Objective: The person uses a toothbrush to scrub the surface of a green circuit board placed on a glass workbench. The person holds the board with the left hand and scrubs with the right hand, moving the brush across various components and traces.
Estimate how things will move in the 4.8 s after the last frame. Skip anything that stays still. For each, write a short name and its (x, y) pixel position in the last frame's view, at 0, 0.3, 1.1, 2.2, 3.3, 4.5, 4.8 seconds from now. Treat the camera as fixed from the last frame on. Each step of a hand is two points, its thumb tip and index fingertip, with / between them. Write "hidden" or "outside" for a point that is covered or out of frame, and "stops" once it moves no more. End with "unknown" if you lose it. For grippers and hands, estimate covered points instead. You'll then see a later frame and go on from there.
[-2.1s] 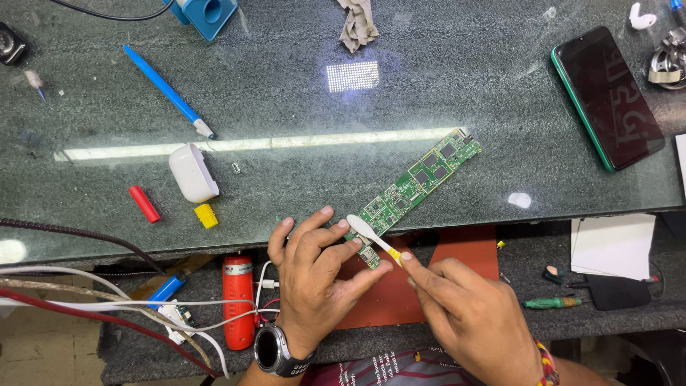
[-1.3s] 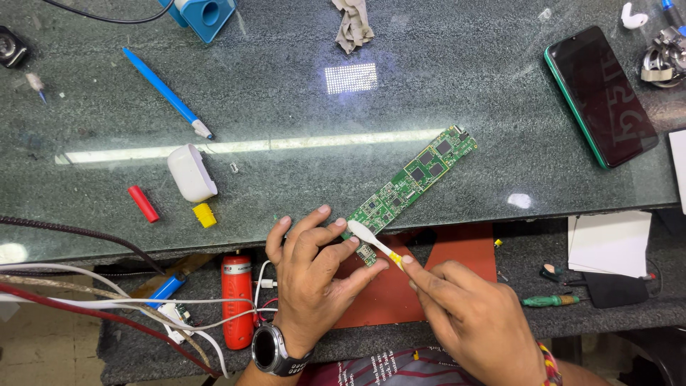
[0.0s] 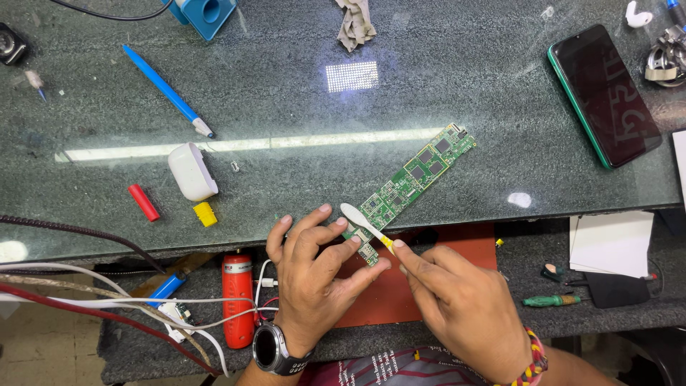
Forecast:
white and yellow toothbrush: (387, 242) (398, 255) (386, 244) (454, 201) (410, 250) (426, 237) (424, 239)
right hand: (410, 278)/(396, 243) (423, 293)/(407, 258) (410, 279)/(395, 242) (466, 234)/(464, 202) (435, 281)/(421, 249) (447, 272)/(438, 240) (445, 274)/(436, 242)

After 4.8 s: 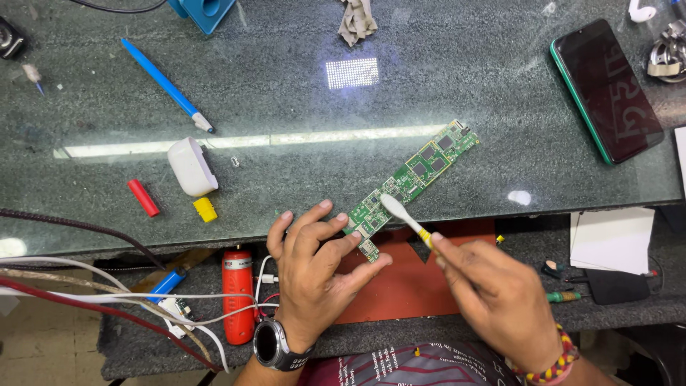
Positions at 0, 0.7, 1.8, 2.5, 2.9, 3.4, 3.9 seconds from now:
white and yellow toothbrush: (424, 235) (417, 241) (414, 251) (432, 240) (440, 224) (445, 227) (467, 205)
right hand: (446, 270)/(436, 238) (442, 272)/(431, 243) (433, 280)/(427, 248) (450, 269)/(443, 237) (460, 260)/(453, 228) (467, 262)/(457, 228) (479, 237)/(476, 206)

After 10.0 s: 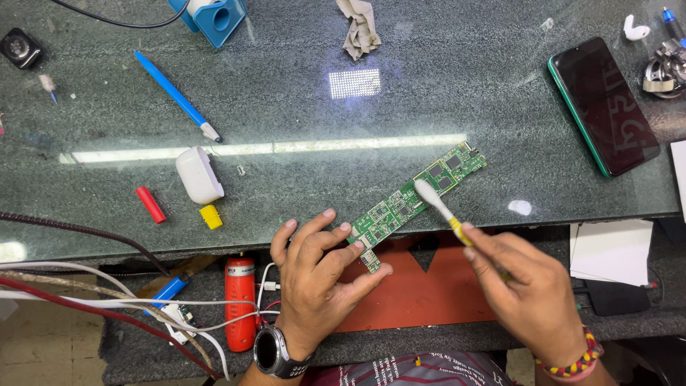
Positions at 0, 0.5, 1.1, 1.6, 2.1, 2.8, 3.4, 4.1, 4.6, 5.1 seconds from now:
white and yellow toothbrush: (456, 224) (461, 218) (450, 229) (448, 230) (448, 230) (447, 230) stops
right hand: (468, 257)/(465, 228) (472, 251)/(469, 222) (468, 256)/(465, 228) (463, 261)/(459, 232) (462, 259)/(458, 229) (461, 260)/(457, 230) (459, 262)/(457, 230) stops

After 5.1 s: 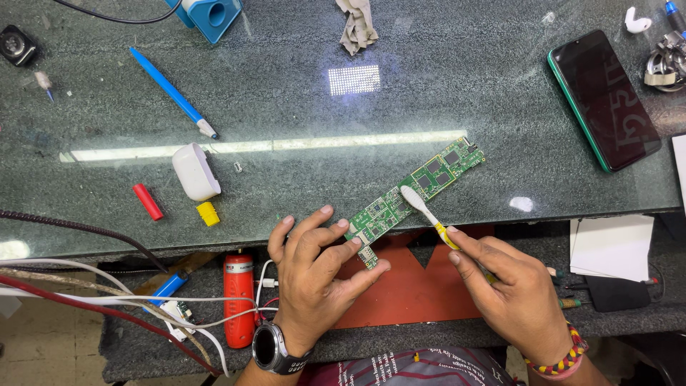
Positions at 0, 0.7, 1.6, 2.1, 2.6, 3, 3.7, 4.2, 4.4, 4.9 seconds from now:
white and yellow toothbrush: (441, 228) (436, 235) (412, 264) (410, 267) (416, 258) (411, 267) (413, 272) (415, 274) (409, 272) (404, 271)
left hand: (383, 269)/(357, 248) (383, 270)/(358, 248) (382, 269)/(357, 248) (383, 269)/(358, 248) (383, 269)/(358, 247) (384, 270)/(358, 247) (383, 271)/(357, 248) (384, 277)/(358, 250) (384, 276)/(354, 241) (385, 275)/(347, 231)
right hand: (454, 260)/(451, 229) (452, 268)/(449, 236) (435, 293)/(424, 261) (437, 293)/(424, 263) (437, 291)/(427, 260) (435, 294)/(423, 264) (439, 301)/(423, 272) (440, 302)/(424, 272) (435, 300)/(419, 269) (429, 299)/(413, 269)

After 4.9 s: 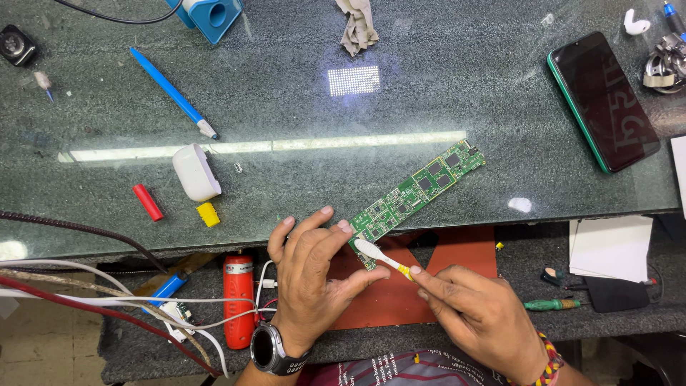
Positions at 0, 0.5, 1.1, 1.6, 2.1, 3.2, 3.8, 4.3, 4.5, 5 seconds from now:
white and yellow toothbrush: (404, 270) (412, 276) (401, 277) (408, 276) (409, 271) (416, 277) (414, 277) (412, 273) (405, 272) (425, 275)
left hand: (384, 274)/(347, 230) (383, 272)/(350, 233) (382, 274)/(349, 233) (378, 275)/(355, 233) (383, 271)/(352, 233) (376, 266)/(355, 231) (372, 262)/(354, 231) (374, 265)/(355, 231) stops
right hand: (428, 298)/(413, 269) (437, 305)/(420, 276) (429, 305)/(411, 276) (439, 302)/(419, 276) (436, 297)/(420, 271) (445, 307)/(424, 275) (447, 306)/(424, 278) (443, 302)/(422, 273) (434, 300)/(414, 272) (452, 300)/(433, 273)

